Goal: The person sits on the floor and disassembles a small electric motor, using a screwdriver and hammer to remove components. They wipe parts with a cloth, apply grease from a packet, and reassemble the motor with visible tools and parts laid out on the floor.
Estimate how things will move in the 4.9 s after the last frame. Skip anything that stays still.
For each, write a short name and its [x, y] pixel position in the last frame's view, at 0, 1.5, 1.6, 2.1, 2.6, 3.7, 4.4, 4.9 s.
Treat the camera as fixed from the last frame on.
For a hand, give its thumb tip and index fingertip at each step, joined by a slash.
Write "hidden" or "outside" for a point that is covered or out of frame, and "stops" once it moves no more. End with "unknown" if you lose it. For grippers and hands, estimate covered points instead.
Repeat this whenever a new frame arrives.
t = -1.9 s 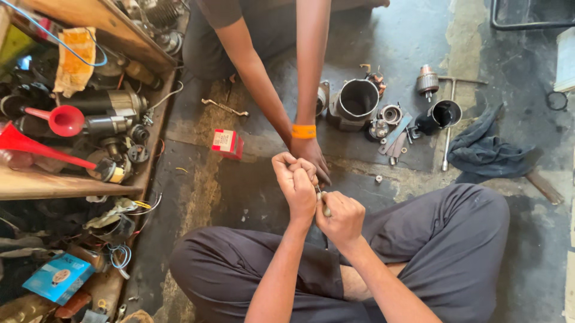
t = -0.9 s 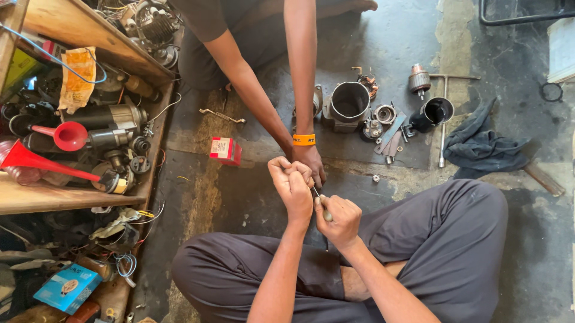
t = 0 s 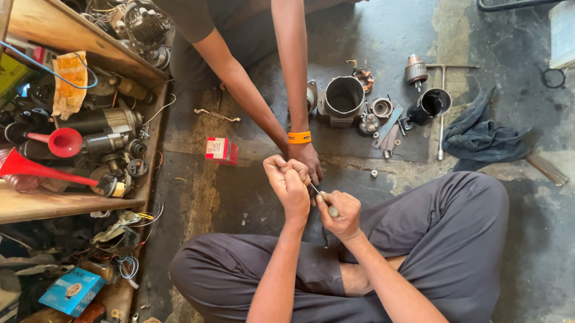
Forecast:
metal starter drive gear assembly with lever: hidden hidden hidden hidden [313, 191] [294, 198] [303, 195] [302, 201]
awl with short wooden handle: [330, 207] [333, 198] [330, 194] [318, 186] [324, 186] [335, 177] [356, 193] [357, 194]
left hand: [295, 171]/[285, 163] [292, 167]/[284, 161] [293, 165]/[285, 159] [295, 170]/[287, 163] [295, 170]/[288, 163] [307, 189]/[303, 179] stops
right hand: [319, 196]/[322, 198] [320, 191]/[323, 191] [319, 188]/[322, 186] [316, 188]/[320, 188] [321, 189]/[321, 184] [331, 185]/[331, 177] [347, 199]/[348, 194] [347, 199]/[348, 193]

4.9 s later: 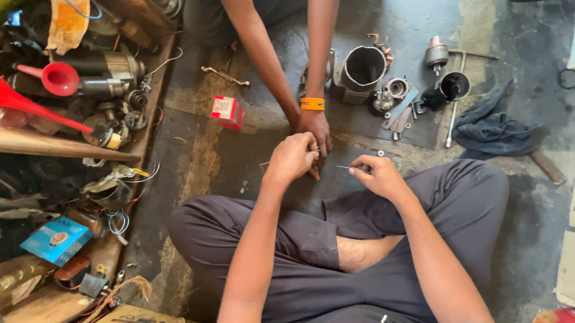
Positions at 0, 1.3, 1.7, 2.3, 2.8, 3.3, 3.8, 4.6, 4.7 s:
metal starter drive gear assembly with lever: [316, 156] hidden [324, 151] [324, 151] [324, 151] [313, 158] [299, 161] [292, 158] [294, 157]
awl with short wooden handle: [361, 168] [358, 169] [359, 169] [379, 177] stops
hammer with wooden handle: [541, 161] [541, 161] [541, 161] [541, 161] [541, 161] [529, 178] [473, 162] [375, 135] [379, 137]
dark blue cloth rag: [492, 131] [492, 131] [492, 131] [492, 131] [492, 131] [492, 131] [521, 127] [475, 135] [475, 135]
left hand: [313, 153]/[311, 149] [325, 149]/[323, 144] [349, 124]/[347, 122] [364, 111]/[360, 112] [307, 161]/[300, 141] [319, 161]/[315, 145] [307, 164]/[308, 146] stops
right hand: [350, 171]/[352, 166] [352, 172]/[353, 166] [356, 174]/[355, 169] [445, 153]/[449, 147] [518, 177]/[540, 162] [503, 158]/[509, 166] [560, 185]/outside [350, 133]/[360, 124] [347, 132]/[356, 122]

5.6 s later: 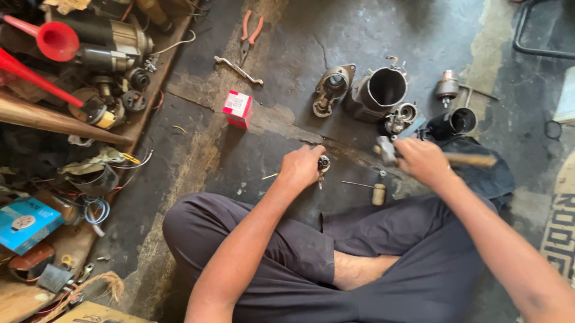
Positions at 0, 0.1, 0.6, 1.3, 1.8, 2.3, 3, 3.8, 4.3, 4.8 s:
metal starter drive gear assembly with lever: [323, 164] [322, 164] [336, 174] [352, 190] [362, 194] [364, 193] [361, 192] [361, 193] [349, 179] [349, 179]
hammer with wooden handle: [431, 156] [461, 152] [480, 199] stops
thin yellow screwdriver: [275, 175] [275, 175] [275, 175] [275, 175] [275, 175] [275, 175] [275, 175] [275, 175] [275, 175] [313, 210]
left hand: [320, 170]/[321, 150] [321, 176]/[319, 152] [343, 176]/[333, 157] [350, 167]/[336, 176] [355, 190]/[358, 177] [354, 187]/[351, 186] [360, 200]/[355, 188] [359, 210]/[349, 188] [348, 187]/[340, 166] [337, 188]/[336, 146]
right hand: [396, 161]/[397, 146] [421, 169]/[417, 154] [382, 192]/[392, 165] [337, 203]/[359, 170] [372, 197]/[368, 175] [371, 196]/[365, 179] [371, 199]/[373, 177] [365, 221]/[371, 201] [342, 219]/[342, 205] [334, 217]/[326, 198]

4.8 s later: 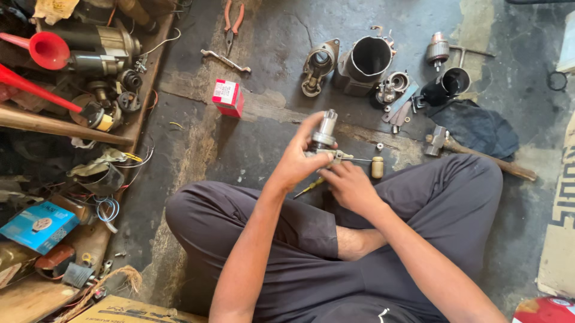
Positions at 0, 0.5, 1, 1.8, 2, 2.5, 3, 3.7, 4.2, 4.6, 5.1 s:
metal starter drive gear assembly with lever: [324, 141] [319, 152] [350, 150] [332, 161] stops
thin yellow screwdriver: [313, 186] [359, 172] [366, 182] [365, 184] [366, 182] [363, 171] [358, 171] [355, 169] [353, 168] [349, 167] [356, 165]
left hand: [328, 158]/[323, 118] [309, 138]/[314, 126] [328, 137]/[343, 144] [322, 144]/[333, 140] [321, 145]/[331, 142] [330, 149]/[333, 147] [328, 150]/[332, 149] [333, 149]/[334, 147] [333, 148]/[334, 145] [333, 149]/[337, 146] [330, 148]/[331, 145]
right hand: [332, 190]/[322, 172] [362, 177]/[357, 171] [369, 158]/[354, 170] [372, 177]/[371, 170] [372, 177]/[372, 171] [361, 173]/[362, 163] [356, 176]/[357, 164] [354, 174]/[355, 161] [352, 177]/[353, 160] [351, 171]/[348, 163] [353, 166]/[355, 154]

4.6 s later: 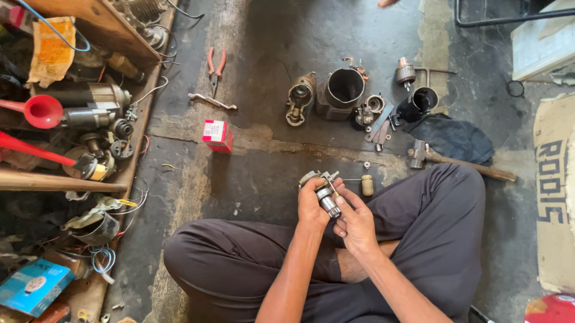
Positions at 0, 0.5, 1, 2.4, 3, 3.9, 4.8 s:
metal starter drive gear assembly with lever: [324, 193] [321, 192] [319, 193] [324, 198] [295, 186] [314, 191] [317, 198]
thin yellow screwdriver: [338, 195] [342, 193] [349, 199] [355, 192] [374, 200] [338, 196] [333, 188]
left hand: [321, 179]/[325, 176] [318, 178]/[319, 175] [314, 180]/[320, 176] [321, 184]/[325, 181] [288, 172]/[293, 170] [306, 177]/[323, 169] [313, 182]/[318, 177]
right hand: [341, 198]/[337, 191] [339, 194]/[339, 182] [343, 198]/[343, 187] [346, 193]/[343, 181] [366, 200]/[363, 189] [336, 196]/[333, 188] [336, 197]/[334, 189]

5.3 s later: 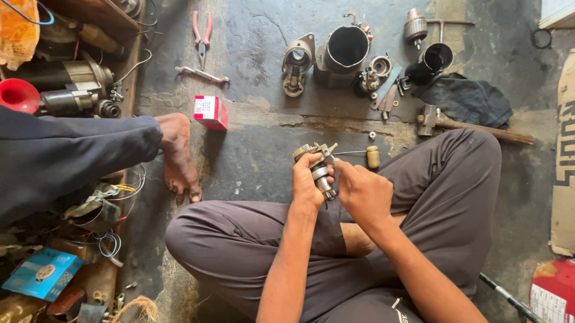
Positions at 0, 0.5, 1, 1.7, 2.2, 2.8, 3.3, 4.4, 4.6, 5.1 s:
thin yellow screwdriver: [336, 161] [349, 166] [348, 161] [352, 163] [356, 164] [354, 165] [352, 165] [336, 168] stops
left hand: [318, 153]/[322, 153] [314, 154]/[318, 152] [317, 155]/[321, 154] [331, 159]/[326, 151] [325, 158]/[326, 155] [327, 159]/[325, 154] [327, 159]/[319, 151] [300, 155]/[305, 141] [300, 155]/[304, 141] [304, 157]/[308, 143]
right hand: [342, 172]/[337, 161] [350, 167]/[344, 161] [355, 168]/[346, 157] [358, 171]/[352, 161] [364, 171]/[358, 161] [359, 171]/[354, 162] [357, 172]/[353, 163] [341, 172]/[333, 162] stops

